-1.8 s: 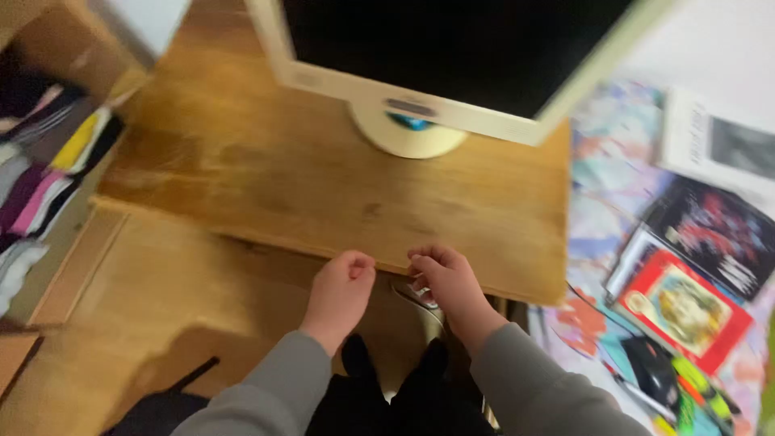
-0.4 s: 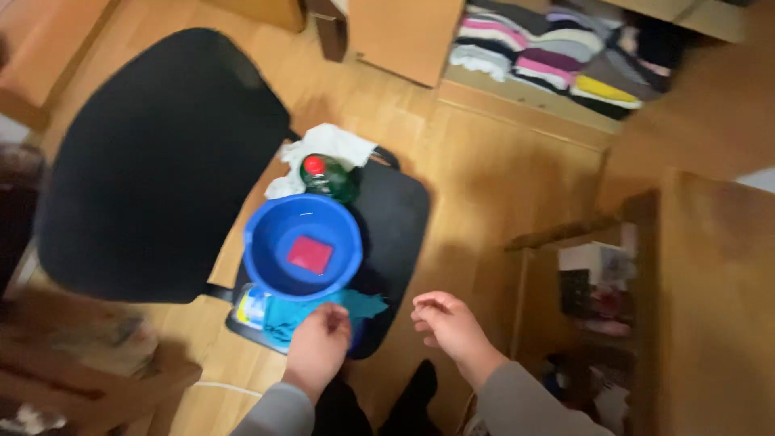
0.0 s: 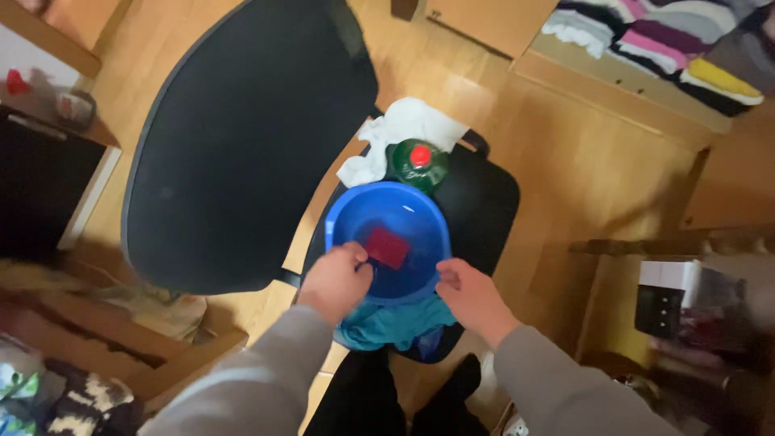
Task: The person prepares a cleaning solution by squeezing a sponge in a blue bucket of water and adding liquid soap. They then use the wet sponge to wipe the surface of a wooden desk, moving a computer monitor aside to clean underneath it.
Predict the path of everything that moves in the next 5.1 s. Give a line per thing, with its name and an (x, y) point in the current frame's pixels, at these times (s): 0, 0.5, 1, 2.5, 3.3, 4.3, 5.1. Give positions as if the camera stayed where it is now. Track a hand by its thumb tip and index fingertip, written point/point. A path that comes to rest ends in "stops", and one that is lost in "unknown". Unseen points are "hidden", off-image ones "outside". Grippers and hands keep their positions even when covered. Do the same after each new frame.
pink sponge with green scouring side: (386, 247) (386, 247) (379, 240) (394, 240) hidden (427, 216) (438, 213)
green dish soap bottle with red cap: (417, 165) (417, 165) (417, 165) (417, 165) (417, 165) (434, 165) (440, 166)
left hand: (365, 267)/(363, 262) (368, 266)/(368, 256) (371, 246)/(369, 240) (394, 241)/(395, 239) (375, 215)/(387, 227) (421, 171)/(420, 160) (446, 176)/(429, 169)
right hand: (439, 286)/(437, 270) (391, 273)/(393, 239) (377, 248)/(392, 237) (392, 217)/(394, 228) (389, 221)/(380, 242) (441, 190)/(426, 194) (451, 182)/(434, 194)

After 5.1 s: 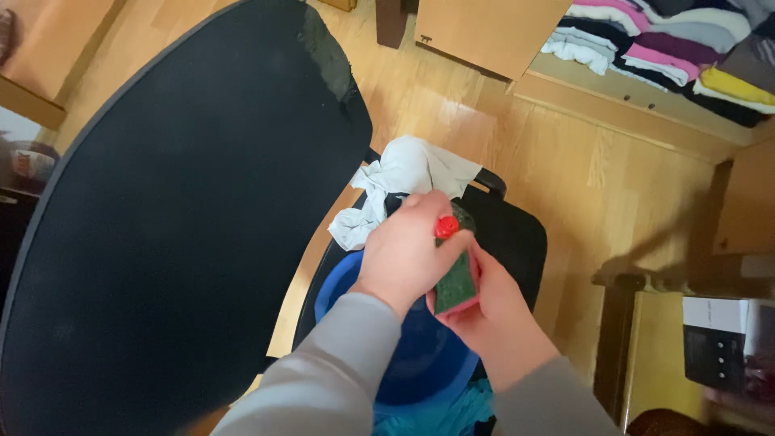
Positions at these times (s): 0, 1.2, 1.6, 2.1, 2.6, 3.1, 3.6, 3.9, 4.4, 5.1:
pink sponge with green scouring side: (457, 281) (500, 268) (503, 281) (521, 313) (492, 292) (492, 281) (490, 288) (483, 288) (481, 268) (472, 300)
green dish soap bottle with red cap: (455, 222) (448, 232) (451, 189) (458, 194) (442, 163) (439, 148) (448, 210) (438, 228) (423, 226) (435, 219)
left hand: (467, 238)/(442, 229) (445, 194)/(406, 208) (452, 185)/(459, 182) (465, 236)/(451, 216) (470, 221)/(436, 169) (461, 186)/(427, 153) (442, 186)/(450, 194) (434, 197)/(437, 211) (409, 192)/(412, 219) (454, 225)/(424, 194)
right hand: (469, 239)/(449, 254) (530, 236)/(507, 237) (533, 253)/(513, 252) (551, 284)/(524, 278) (515, 270)/(489, 262) (511, 265)/(487, 248) (508, 264)/(479, 255) (505, 263)/(470, 256) (504, 246)/(470, 233) (495, 277)/(460, 268)

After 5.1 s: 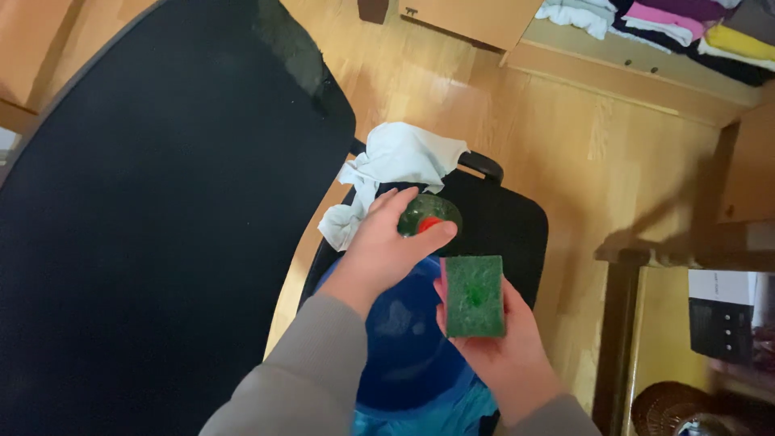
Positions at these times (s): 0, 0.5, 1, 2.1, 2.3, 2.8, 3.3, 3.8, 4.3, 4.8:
pink sponge with green scouring side: (473, 297) (450, 308) (403, 291) (406, 318) (412, 333) (405, 318) (403, 304) (398, 328) (396, 302) hidden
left hand: (449, 226)/(416, 189) (450, 229)/(434, 203) (353, 253)/(355, 244) (394, 280)/(404, 285) (385, 285)/(408, 290) (385, 288)/(417, 294) (373, 290)/(381, 301) (380, 289)/(394, 297) (372, 291)/(374, 292) (389, 295)/(386, 291)
right hand: (497, 273)/(460, 264) (472, 278)/(447, 277) (386, 299)/(404, 283) (402, 291)/(402, 308) (392, 297)/(391, 304) (397, 291)/(397, 297) (392, 306)/(396, 295) (394, 291)/(388, 314) (388, 310)/(400, 285) (391, 328)/(390, 312)

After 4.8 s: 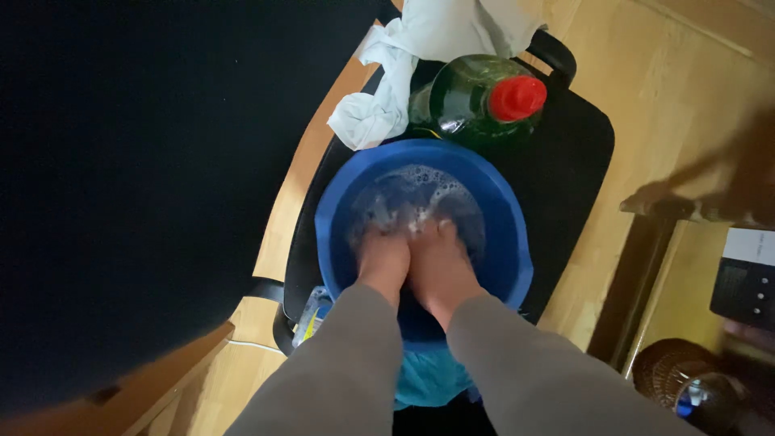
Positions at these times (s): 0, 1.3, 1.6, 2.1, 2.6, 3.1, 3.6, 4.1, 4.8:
pink sponge with green scouring side: hidden hidden hidden hidden (430, 265) (416, 260) (459, 272) (535, 337) outside
left hand: (408, 217)/(402, 214) (435, 191)/(437, 197) (432, 192)/(435, 216) (436, 197)/(432, 210) (416, 181)/(438, 236) (392, 205)/(385, 228) (381, 238)/(384, 270) (510, 281)/(497, 269) unknown
right hand: (409, 254)/(410, 236) (414, 276)/(407, 279) (436, 276)/(422, 284) (432, 274)/(422, 285) (422, 277)/(422, 278) (401, 269)/(405, 250) (473, 264)/(472, 260) (575, 341)/(533, 304) outside

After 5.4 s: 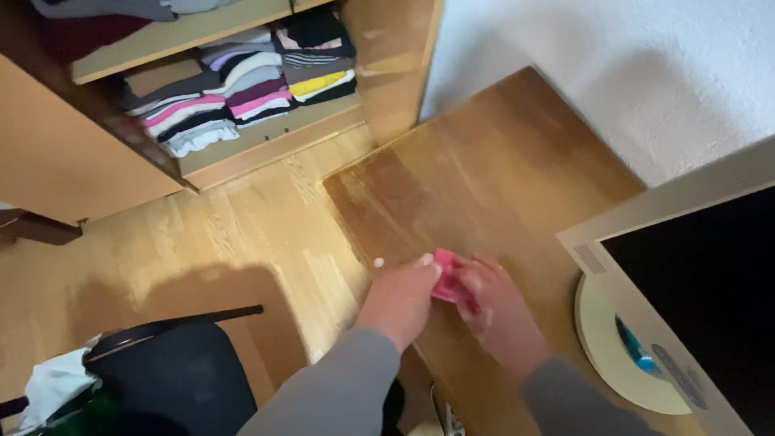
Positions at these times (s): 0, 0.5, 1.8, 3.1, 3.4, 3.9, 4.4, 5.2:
pink sponge with green scouring side: (446, 276) (450, 252) (446, 142) (461, 152) (487, 121) (465, 138) (518, 128) (539, 108)
left hand: (423, 285)/(436, 274) (422, 278)/(440, 253) (411, 145)/(444, 139) (422, 171)/(456, 155) (446, 141)/(481, 122) (422, 132)/(460, 132) (498, 118)/(514, 122) (508, 110)/(531, 99)
right hand: (458, 297)/(445, 275) (432, 292)/(437, 250) (423, 156)/(442, 134) (456, 164)/(448, 139) (483, 128)/(479, 105) (445, 160)/(458, 138) (506, 145)/(506, 128) (522, 131)/(529, 106)

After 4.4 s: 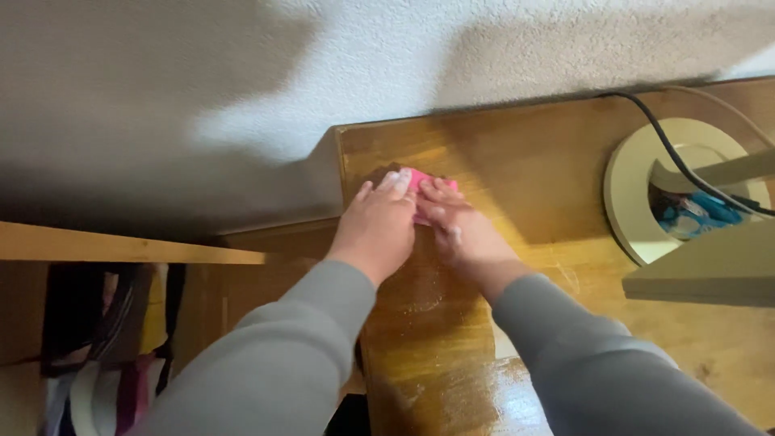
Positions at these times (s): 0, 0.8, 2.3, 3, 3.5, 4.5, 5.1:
pink sponge with green scouring side: (424, 194) (410, 155) (483, 132) (501, 154) (565, 156) (463, 201) (495, 258)
left hand: (406, 218)/(412, 192) (396, 195)/(392, 154) (462, 160)/(468, 134) (478, 195)/(488, 157) (534, 185)/(547, 163) (434, 242)/(449, 202) (483, 309)/(485, 259)
right hand: (435, 218)/(408, 200) (428, 190)/(398, 160) (478, 171)/(469, 135) (492, 196)/(486, 156) (543, 189)/(552, 154) (454, 246)/(454, 207) (501, 306)/(489, 263)

